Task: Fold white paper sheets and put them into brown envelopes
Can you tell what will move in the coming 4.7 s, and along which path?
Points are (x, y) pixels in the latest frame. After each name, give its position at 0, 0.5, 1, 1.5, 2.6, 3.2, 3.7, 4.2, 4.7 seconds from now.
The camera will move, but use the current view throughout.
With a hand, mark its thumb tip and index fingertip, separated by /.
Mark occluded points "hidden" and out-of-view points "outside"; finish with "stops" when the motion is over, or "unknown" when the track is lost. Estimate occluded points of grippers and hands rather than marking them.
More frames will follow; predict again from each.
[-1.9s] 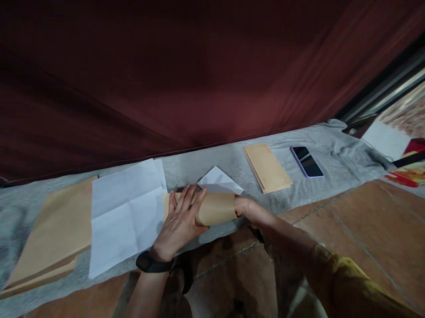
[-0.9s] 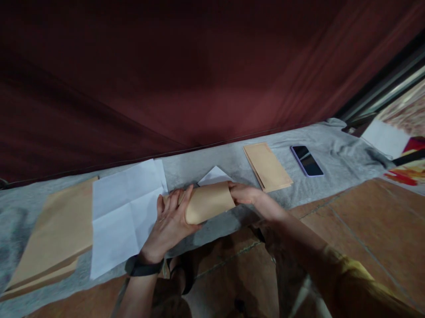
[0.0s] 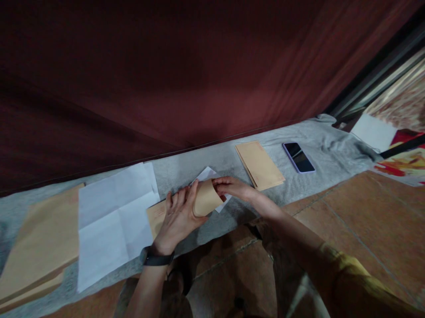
brown envelope: (187, 206) (173, 207) (167, 208) (170, 209) stops
folded white paper: (212, 183) (214, 190) (219, 185) (226, 181) (225, 193) (227, 194) (226, 193) stops
left hand: (203, 216)/(197, 182) (191, 211)/(177, 181) (185, 212)/(173, 182) (187, 216)/(178, 183) (190, 221)/(187, 186) (189, 221)/(188, 187) stops
right hand: (213, 190)/(210, 190) (216, 186)/(221, 180) (226, 178)/(226, 177) (231, 170)/(228, 169) (226, 178)/(221, 174) (230, 181)/(224, 180) (226, 178)/(221, 179) (224, 178)/(217, 180) (223, 178)/(216, 180)

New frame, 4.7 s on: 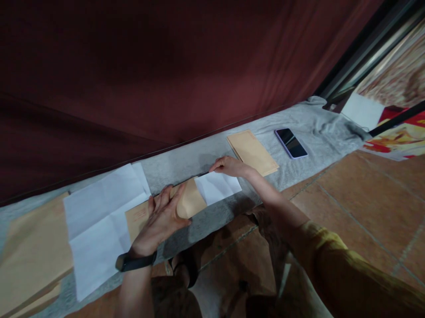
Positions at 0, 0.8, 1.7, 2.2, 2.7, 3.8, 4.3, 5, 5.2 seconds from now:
brown envelope: (167, 210) (167, 207) (175, 204) (175, 206) (176, 208) (180, 207) (181, 206) (183, 205) (185, 203)
folded white paper: (217, 186) (213, 178) (217, 179) (217, 181) (215, 183) (218, 179) stops
left hand: (187, 218)/(183, 186) (188, 212)/(179, 182) (196, 214)/(190, 182) (199, 216)/(193, 185) (205, 210)/(198, 186) (158, 199)/(145, 193) (152, 206)/(144, 200) (147, 209)/(148, 205) (151, 204)/(151, 199)
right hand: (216, 171)/(209, 174) (221, 162)/(224, 169) (221, 171)/(225, 175) (222, 174)/(224, 177) (218, 177)/(218, 181) (224, 174)/(225, 176) (225, 171)/(226, 175) (223, 174)/(224, 177) (221, 175)/(223, 177)

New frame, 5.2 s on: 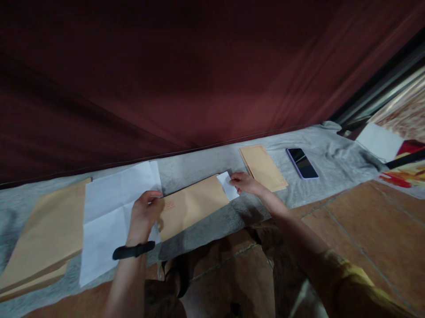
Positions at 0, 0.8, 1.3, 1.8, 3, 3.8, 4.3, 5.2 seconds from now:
left hand: (162, 201)/(162, 197) (213, 214)/(203, 182) (215, 213)/(208, 179) (214, 212)/(208, 179) (213, 211)/(209, 181) (223, 214)/(225, 192) (224, 214)/(225, 192) (220, 209)/(224, 193)
right hand: (230, 184)/(232, 186) (229, 184)/(231, 186) (227, 186)/(228, 187) (225, 187)/(227, 187) (226, 191)/(226, 193) (230, 181)/(225, 184) (228, 183)/(224, 186) (224, 186)/(220, 183)

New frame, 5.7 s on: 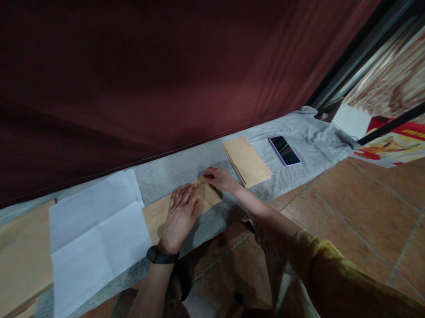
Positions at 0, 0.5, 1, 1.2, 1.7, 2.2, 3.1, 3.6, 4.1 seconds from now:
brown envelope: (181, 209) (182, 213) (196, 158) (188, 167) (191, 183) (188, 184) stops
left hand: (199, 203)/(201, 189) (192, 201)/(190, 187) (169, 189)/(157, 180) (177, 190)/(176, 186) (185, 203)/(176, 192) (182, 205)/(176, 194) (189, 213)/(190, 217) (187, 212)/(184, 216) (193, 214)/(201, 209)
right hand: (206, 180)/(202, 178) (205, 190)/(204, 190) (208, 176)/(212, 172) (208, 186)/(208, 182) (215, 186)/(213, 185) (209, 207)/(207, 208) (208, 202)/(211, 204) (210, 200)/(212, 201) (212, 200)/(212, 201)

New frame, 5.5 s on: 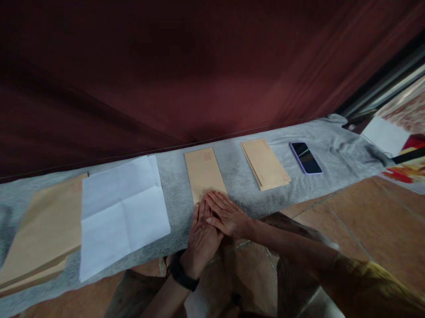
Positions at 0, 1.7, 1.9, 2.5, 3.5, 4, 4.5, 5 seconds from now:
brown envelope: (205, 175) (205, 174) (205, 175) (212, 157) (197, 172) (198, 162) (258, 144) (271, 159)
right hand: (208, 221)/(205, 199) (211, 216)/(211, 191) (214, 207)/(212, 184) (232, 170)/(222, 161) (223, 182)/(225, 182) (230, 179)/(229, 178) (281, 160)/(280, 157) (290, 173)/(290, 172)

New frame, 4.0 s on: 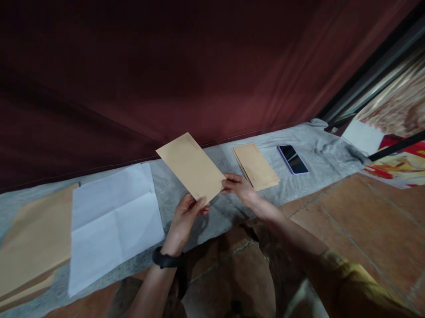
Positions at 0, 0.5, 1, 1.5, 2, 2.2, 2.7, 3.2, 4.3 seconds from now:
brown envelope: (191, 167) (248, 148) (261, 162) (257, 164) stops
left hand: (206, 199)/(203, 195) (206, 201)/(204, 196) (209, 204)/(210, 200) (211, 206)/(213, 203) (211, 207)/(214, 205) (211, 207)/(214, 205) (202, 207)/(206, 205) (180, 205)/(183, 202) (191, 208)/(194, 205)
right hand: (221, 182)/(221, 181) (269, 162)/(268, 160) (278, 174)/(279, 173) (274, 175)/(277, 174) (275, 175)/(277, 175) (280, 173)/(279, 172) (255, 172)/(249, 167) (257, 163)/(263, 154) (253, 168)/(264, 159)

